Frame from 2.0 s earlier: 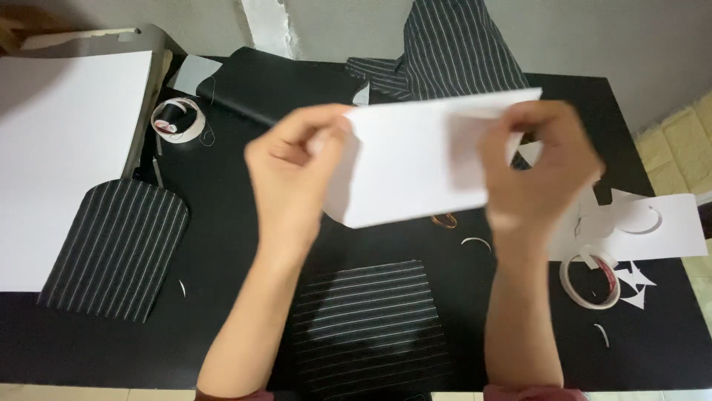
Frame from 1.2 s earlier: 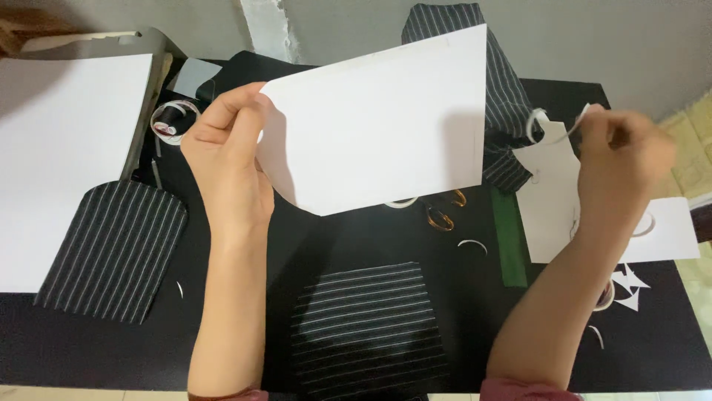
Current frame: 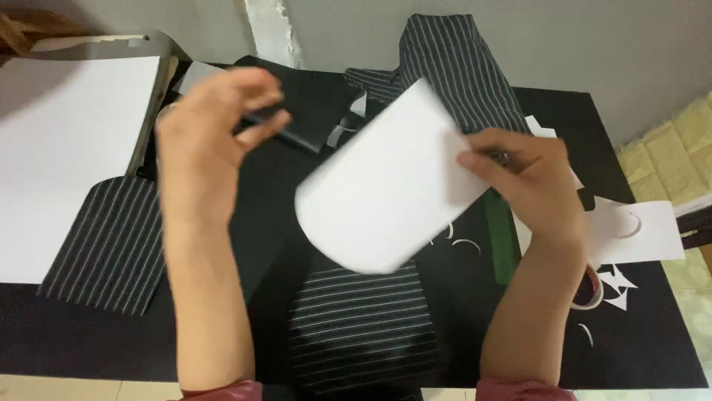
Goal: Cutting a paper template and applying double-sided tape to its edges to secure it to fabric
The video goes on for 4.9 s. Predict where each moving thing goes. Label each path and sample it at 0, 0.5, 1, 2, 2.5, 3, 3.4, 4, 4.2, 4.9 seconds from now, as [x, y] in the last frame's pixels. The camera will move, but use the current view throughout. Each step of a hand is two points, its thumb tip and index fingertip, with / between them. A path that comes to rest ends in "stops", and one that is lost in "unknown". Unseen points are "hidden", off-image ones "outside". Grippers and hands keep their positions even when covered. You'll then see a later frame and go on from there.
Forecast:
white paper template with rounded end: [389, 184] [404, 196] [391, 168] [373, 155] [348, 137] [349, 137] [423, 54] [359, 60] [365, 53] [379, 59]
left hand: [244, 95]/[267, 80] [368, 158]/[375, 152] [384, 145]/[393, 138] [306, 121]/[311, 108] [267, 89]/[269, 97] [260, 88]/[260, 95] [336, 116]/[363, 116] [389, 136]/[386, 135] [383, 135]/[382, 137] [387, 144]/[386, 149]
right hand: [464, 156]/[460, 146] [444, 140]/[440, 129] [394, 133]/[392, 137] [542, 97]/[533, 101] [578, 133]/[582, 150] [427, 162]/[427, 166] [446, 113]/[446, 132] [399, 129]/[400, 129] [392, 134]/[393, 131] [415, 136]/[411, 143]

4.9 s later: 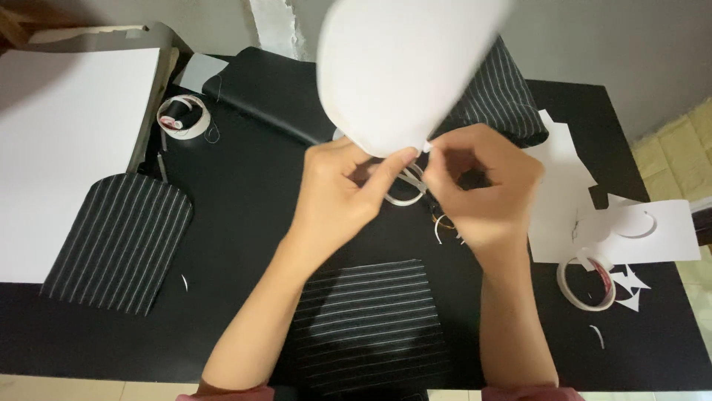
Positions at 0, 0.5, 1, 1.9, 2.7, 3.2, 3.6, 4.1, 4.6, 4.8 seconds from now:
white paper template with rounded end: [400, 61] [346, 33] [242, 32] [234, 229] [269, 229] stops
curled white tape backing strip: [438, 225] [438, 225] [438, 225] [438, 225] [438, 225] [438, 225] [446, 221] [617, 215] hidden hidden
curled white tape backing strip: hidden [515, 182] [515, 182] [515, 182] [515, 182] [515, 182] [515, 182] [515, 182] [569, 200] hidden
curled white tape backing strip: [426, 147] [599, 89] [596, 229] [638, 218] hidden hidden hidden hidden hidden hidden
curled white tape backing strip: [480, 244] [480, 244] [480, 244] [480, 244] [549, 269] [587, 215] hidden hidden hidden hidden
left hand: [407, 154]/[406, 160] [293, 106]/[288, 85] [260, 89]/[265, 99] [222, 299]/[227, 305] [241, 286]/[241, 278] [242, 284]/[241, 275] [242, 285]/[243, 280] [244, 279]/[247, 291] stops
right hand: [436, 144]/[433, 153] [653, 142]/[655, 152] [632, 239]/[644, 253] [644, 229]/[634, 226] [545, 262]/[539, 257] [563, 211]/[569, 204] [451, 218]/[453, 211] [626, 222]/[635, 220] [567, 201]/[579, 201] [631, 217]/[642, 224]

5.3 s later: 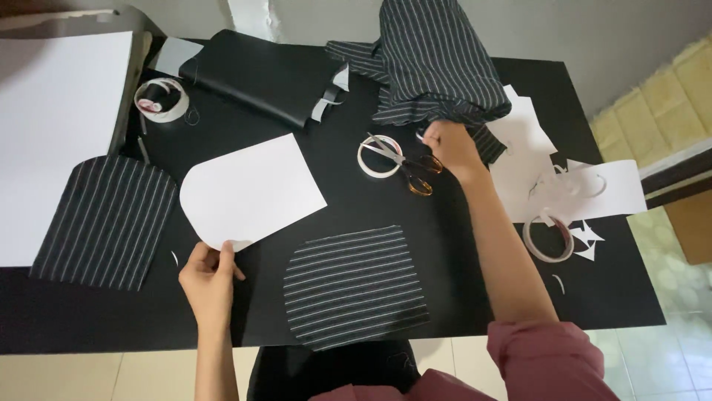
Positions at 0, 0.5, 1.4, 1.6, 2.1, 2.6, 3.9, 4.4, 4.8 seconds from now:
white paper template with rounded end: [251, 193] [206, 203] [324, 220] [328, 211] [394, 143] [347, 205] [340, 224] [342, 224] [346, 225]
cut piece of black pinstriped fabric: [354, 286] [354, 286] [297, 267] [293, 258] [341, 226] stops
curled white tape backing strip: [422, 137] [549, 168] hidden hidden hidden hidden hidden hidden hidden
left hand: [229, 247]/[229, 246] [179, 262]/[179, 241] [266, 207]/[270, 201] [264, 186]/[270, 182] [370, 271]/[380, 235] [285, 247]/[279, 224] [315, 215]/[309, 187] [318, 214]/[307, 182] [287, 198]/[283, 172]
right hand: [423, 141]/[427, 141] [535, 169]/[541, 155] [367, 169]/[334, 196] [346, 179]/[337, 185] [422, 143]/[403, 140] [375, 186]/[372, 188] [364, 216]/[370, 196] [370, 213]/[373, 197] [371, 213]/[374, 197]

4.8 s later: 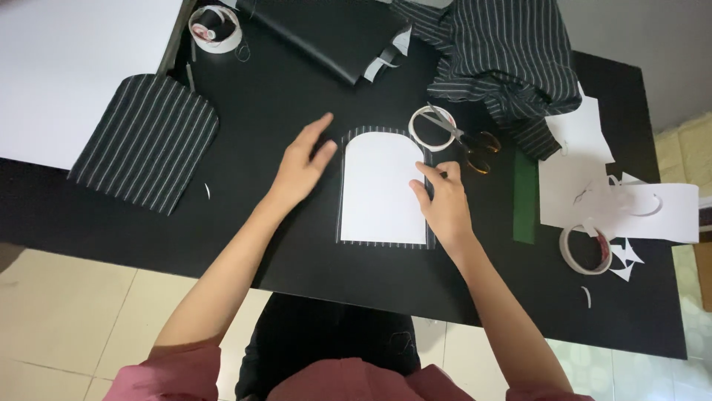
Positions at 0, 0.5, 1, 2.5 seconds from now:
left hand: [335, 147]/[336, 119] [351, 171]/[351, 139] [350, 169]/[350, 137] [356, 169]/[350, 134]
right hand: [413, 183]/[418, 167] [415, 184]/[420, 170] [414, 184]/[421, 169] [429, 180]/[429, 160]

